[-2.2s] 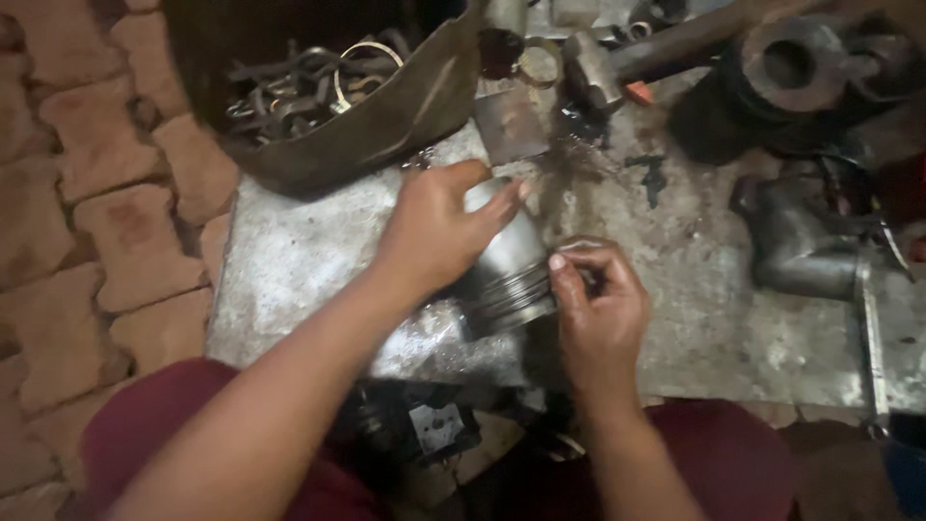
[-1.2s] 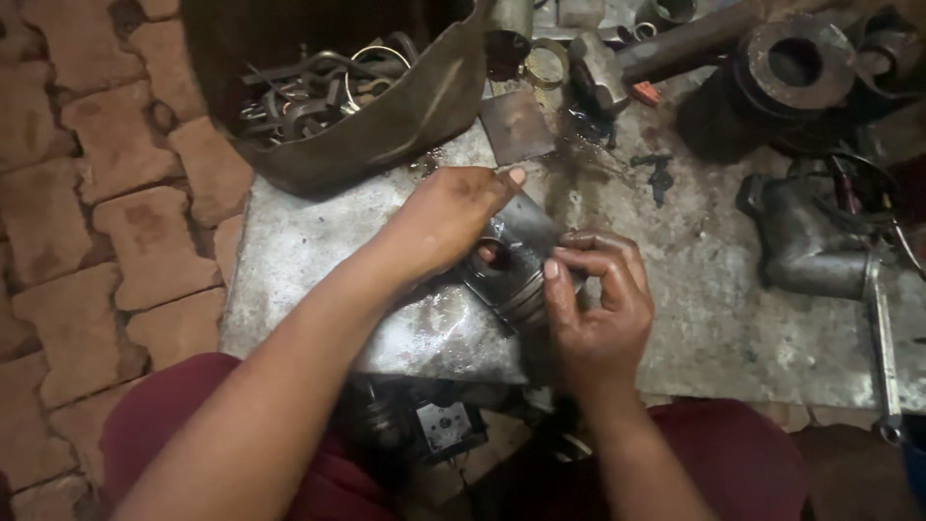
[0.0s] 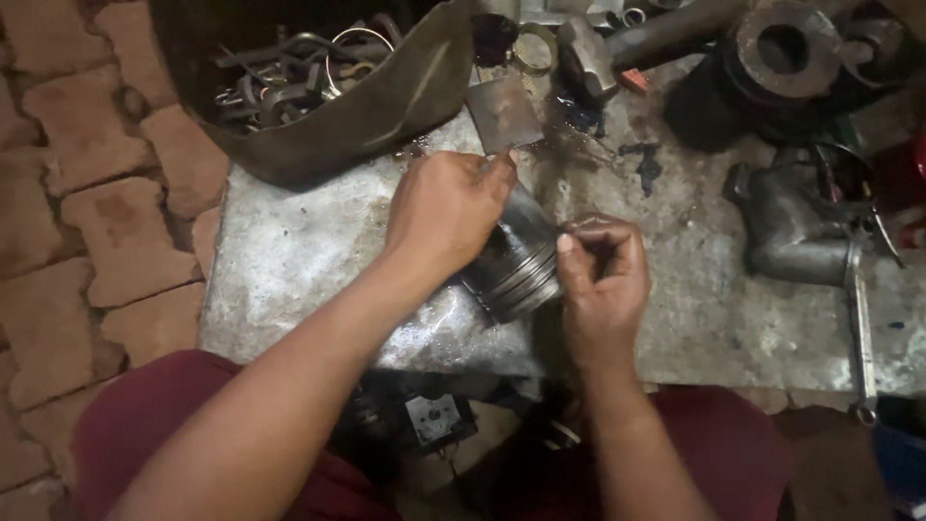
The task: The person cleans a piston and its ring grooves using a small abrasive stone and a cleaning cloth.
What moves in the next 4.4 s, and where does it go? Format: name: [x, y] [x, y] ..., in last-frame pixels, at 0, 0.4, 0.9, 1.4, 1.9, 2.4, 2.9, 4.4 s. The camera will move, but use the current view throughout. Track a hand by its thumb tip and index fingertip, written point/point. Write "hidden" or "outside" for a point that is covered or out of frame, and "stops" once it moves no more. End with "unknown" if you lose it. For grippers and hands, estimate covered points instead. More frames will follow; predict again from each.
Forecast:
grooved metal piston: [506, 253] [506, 241] [487, 234] [475, 235] [486, 219] [476, 225] [496, 209] [495, 216]
small dark abrasive piece: [593, 258] [555, 274] [521, 302] [507, 296] [488, 267] [509, 293] [499, 256] [531, 288]
left hand: [510, 160]/[485, 201] [510, 152]/[480, 194] [502, 162]/[463, 185] [498, 160]/[459, 172] [512, 154]/[463, 176] [512, 156]/[482, 156] [509, 131]/[475, 167] [522, 141]/[485, 161]
right hand: [557, 240]/[576, 236] [519, 265]/[547, 249] [455, 308]/[543, 215] [454, 294]/[506, 233] [464, 283]/[483, 244] [460, 291]/[525, 217] [482, 274]/[501, 234] [472, 288]/[555, 222]

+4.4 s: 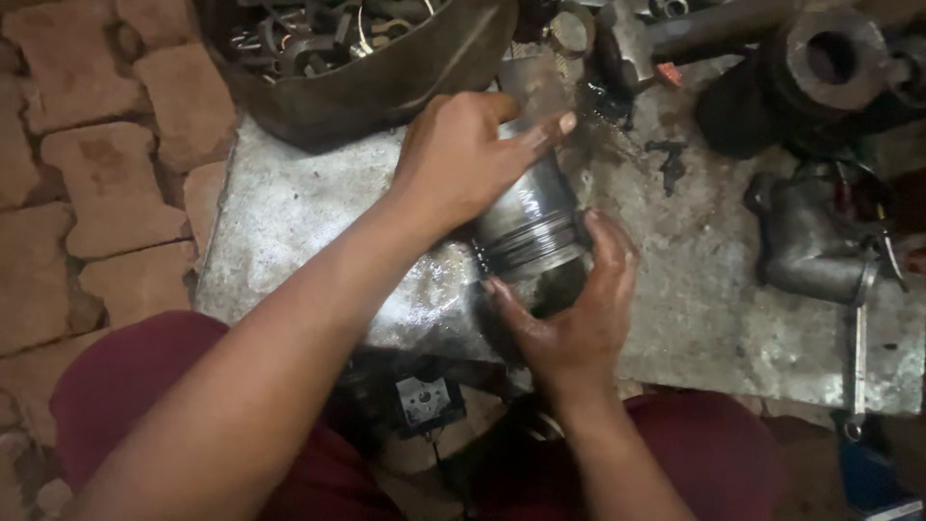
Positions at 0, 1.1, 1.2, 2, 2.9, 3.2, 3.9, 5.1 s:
grooved metal piston: [522, 207] [506, 213] [502, 214] [511, 216] [521, 215] [518, 214] [514, 214] [526, 210]
small dark abrasive piece: [556, 285] [549, 285] [542, 288] [545, 284] [540, 253] [524, 264] [540, 291] [558, 281]
left hand: [563, 130]/[516, 147] [532, 128]/[510, 126] [535, 127]/[509, 127] [540, 122]/[508, 125] [544, 145]/[520, 128] [550, 142]/[521, 118] [547, 135]/[521, 111] [564, 150]/[533, 144]
right hand: [491, 279]/[590, 218] [481, 281]/[563, 220] [477, 277]/[560, 215] [489, 271]/[564, 206] [504, 284]/[539, 247] [483, 278]/[513, 247] [482, 284]/[571, 219] [497, 265]/[593, 198]

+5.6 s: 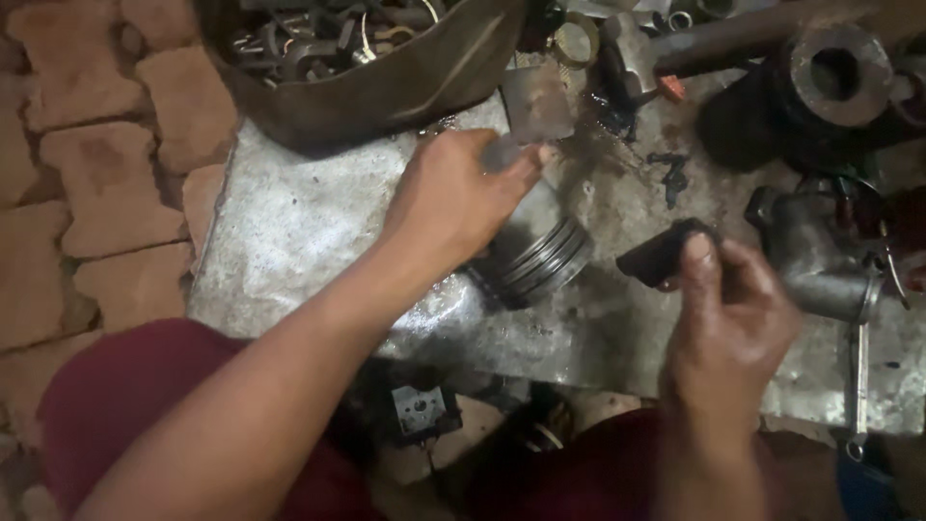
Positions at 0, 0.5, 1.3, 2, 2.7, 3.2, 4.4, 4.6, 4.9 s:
grooved metal piston: [521, 234] [516, 242] [507, 235] [505, 228] [498, 220] [484, 212] [484, 212] [493, 213] [495, 214]
small dark abrasive piece: [661, 256] [614, 243] [594, 276] [577, 253] [569, 219] [565, 256] [553, 239] [563, 253] [566, 235]
left hand: [541, 157]/[499, 171] [518, 206]/[512, 229] [521, 244]/[524, 266] [515, 218]/[519, 253] [514, 205]/[509, 229] [481, 186]/[484, 205] [487, 196]/[486, 212] [492, 195]/[497, 208] [508, 198]/[498, 224]
right hand: [691, 238]/[689, 235] [638, 233]/[656, 226] [573, 261]/[590, 261] [569, 246]/[576, 244] [558, 226]/[566, 224] [554, 247]/[566, 243] [543, 237]/[552, 236] [545, 246]/[557, 245] [551, 232]/[567, 246]

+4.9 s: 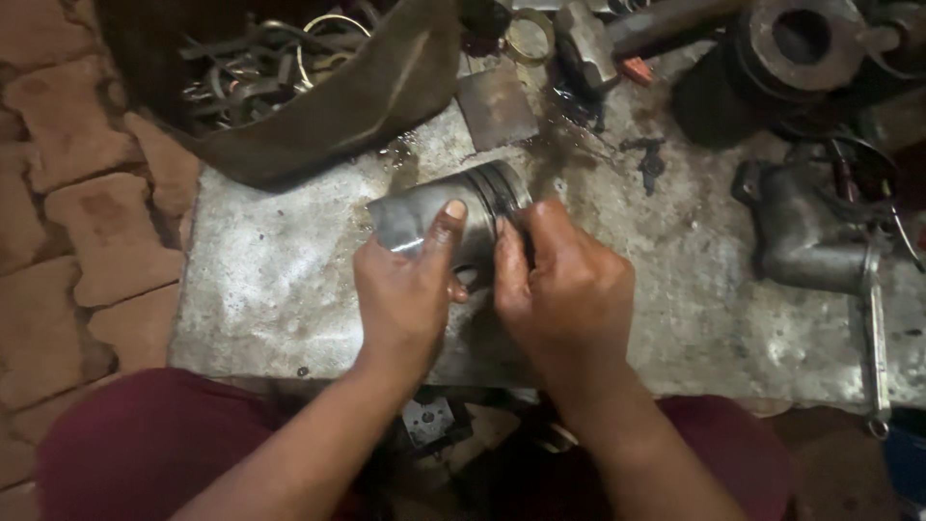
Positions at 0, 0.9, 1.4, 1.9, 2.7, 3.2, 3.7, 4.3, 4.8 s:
grooved metal piston: [451, 226] [453, 223] [492, 238] [505, 243] stops
small dark abrasive piece: [524, 239] [528, 198] [609, 225] [575, 237] [564, 233] [569, 226] [569, 234] [574, 230] [572, 243]
left hand: [458, 209]/[458, 234] [459, 213]/[453, 217] [499, 212]/[491, 218] [516, 220]/[502, 244] [514, 215]/[497, 245] [509, 213]/[503, 235] [509, 212]/[499, 235] [513, 209]/[498, 233] [511, 217]/[492, 246]
right hand: [509, 237]/[526, 250] [531, 206]/[540, 210] [623, 233]/[607, 218] [599, 259]/[574, 241] [585, 259]/[546, 225] [551, 265]/[558, 227] [548, 269]/[562, 241] [548, 260]/[565, 238] [543, 297]/[562, 242]

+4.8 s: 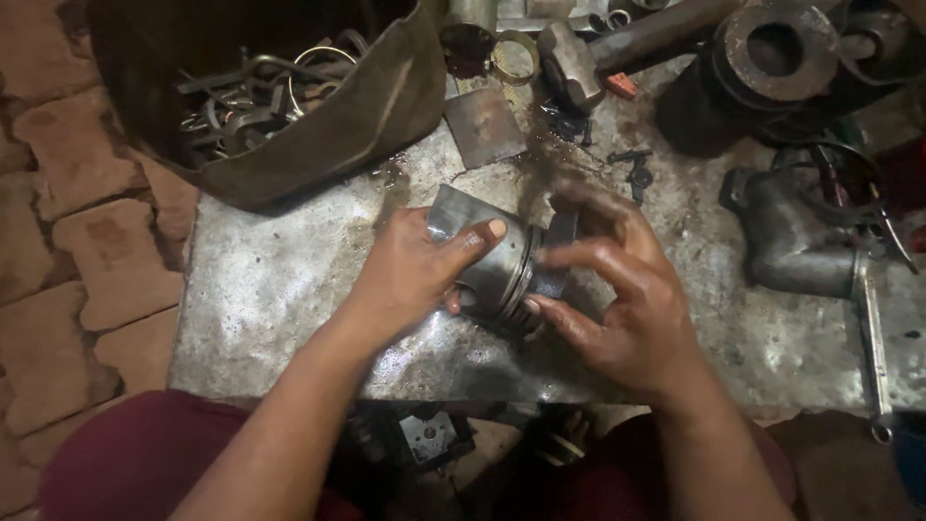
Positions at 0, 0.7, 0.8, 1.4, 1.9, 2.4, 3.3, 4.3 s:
small dark abrasive piece: [556, 255] [542, 273] [550, 257] [553, 247] [547, 261] [539, 283] [627, 206] [551, 256]
left hand: [497, 231]/[482, 259] [495, 230]/[491, 241] [492, 227]/[484, 245] [496, 227]/[490, 242] [496, 226]/[490, 247] [493, 224]/[489, 243] [492, 224]/[484, 237] [494, 219]/[493, 229]
right hand: [530, 308]/[546, 254] [511, 310]/[530, 222] [519, 303]/[537, 216] [530, 287]/[544, 209] [517, 301]/[535, 223] [511, 321]/[523, 241] [642, 227]/[629, 180] [528, 297]/[545, 206]

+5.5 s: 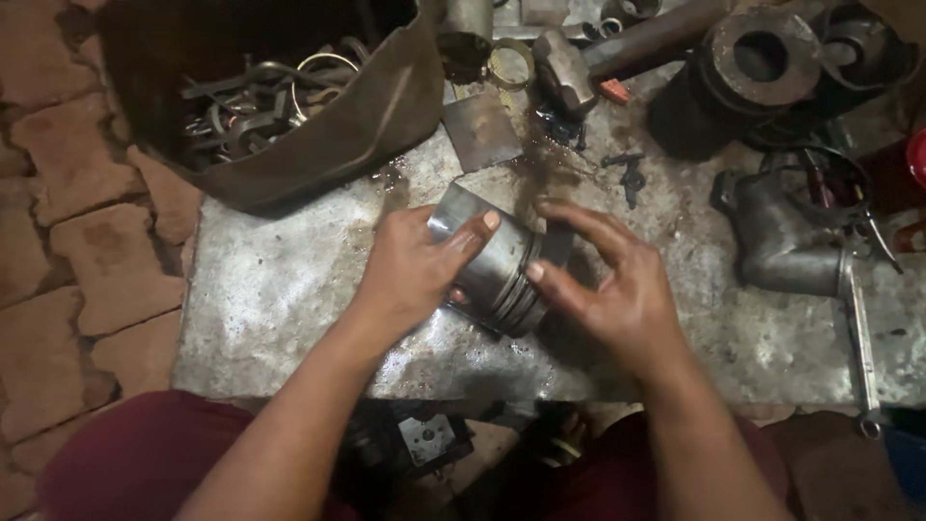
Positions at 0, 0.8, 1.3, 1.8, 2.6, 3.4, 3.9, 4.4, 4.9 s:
small dark abrasive piece: [556, 246] [548, 270] [566, 242] [583, 222] [565, 247] [564, 249] [549, 277] [543, 285] [558, 271]
left hand: [487, 225]/[483, 244] [490, 229]/[479, 247] [490, 226]/[484, 238] [492, 227]/[490, 238] [477, 204]/[459, 241] [472, 198]/[458, 238] [475, 197]/[467, 230] stops
right hand: [530, 279]/[544, 215] [521, 292]/[541, 224] [537, 267]/[552, 207] [550, 241]/[564, 187] [560, 265]/[551, 212] [553, 281]/[568, 238] [534, 301]/[556, 251] [527, 307]/[553, 254] [527, 301]/[555, 256]

